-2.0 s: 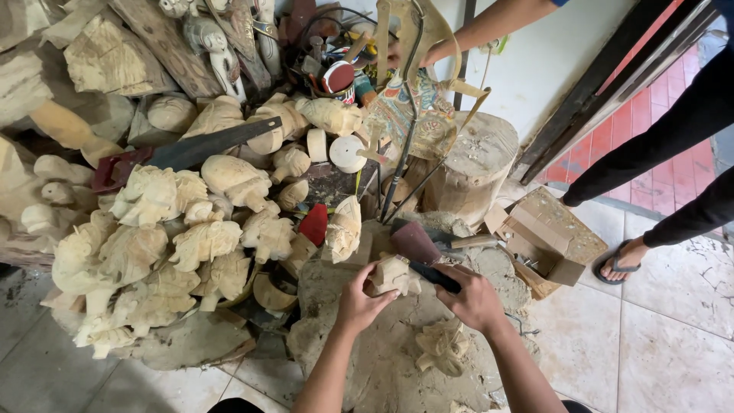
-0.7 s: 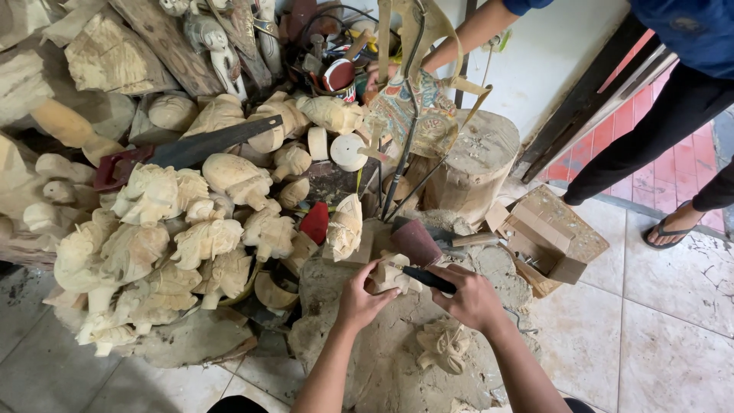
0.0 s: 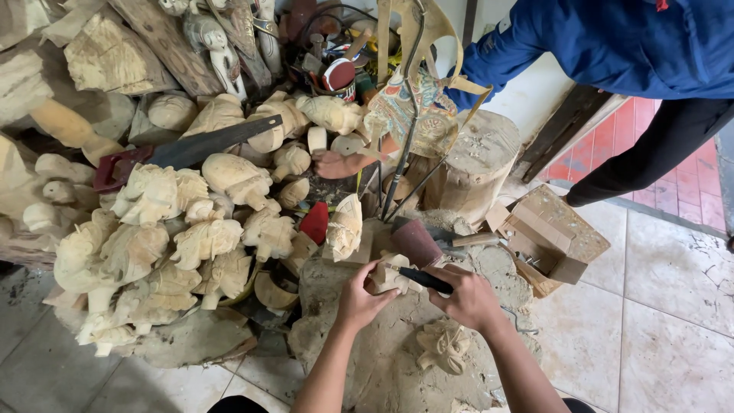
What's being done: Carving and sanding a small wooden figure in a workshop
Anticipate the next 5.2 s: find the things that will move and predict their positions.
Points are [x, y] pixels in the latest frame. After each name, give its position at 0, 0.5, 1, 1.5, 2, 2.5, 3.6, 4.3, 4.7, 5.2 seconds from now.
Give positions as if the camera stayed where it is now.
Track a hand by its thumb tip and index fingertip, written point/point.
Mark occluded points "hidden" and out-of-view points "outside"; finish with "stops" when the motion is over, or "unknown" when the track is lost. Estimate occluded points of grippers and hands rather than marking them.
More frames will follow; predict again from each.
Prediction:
black-handled carving knife: [416, 275] [416, 274] [415, 275] [414, 276] [415, 276] [419, 271] [420, 270] [424, 268] [419, 274] [428, 266]
right hand: [430, 299]/[422, 274] [432, 295]/[425, 273] [431, 295]/[422, 273] [433, 301]/[425, 280] [429, 295]/[420, 273] [429, 288]/[423, 266] [430, 289]/[425, 267] [434, 285]/[430, 263] [431, 292]/[425, 269] [436, 284]/[431, 261]

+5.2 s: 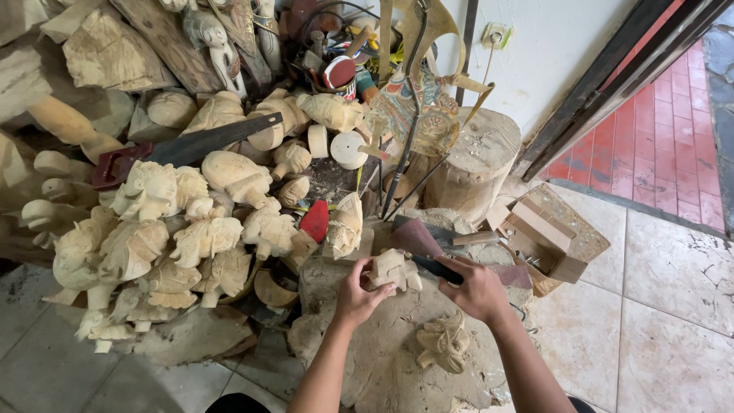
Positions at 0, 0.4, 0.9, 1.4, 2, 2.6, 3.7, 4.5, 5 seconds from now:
black-handled carving knife: [429, 265] [425, 268] [423, 269] [425, 269] [417, 272] stops

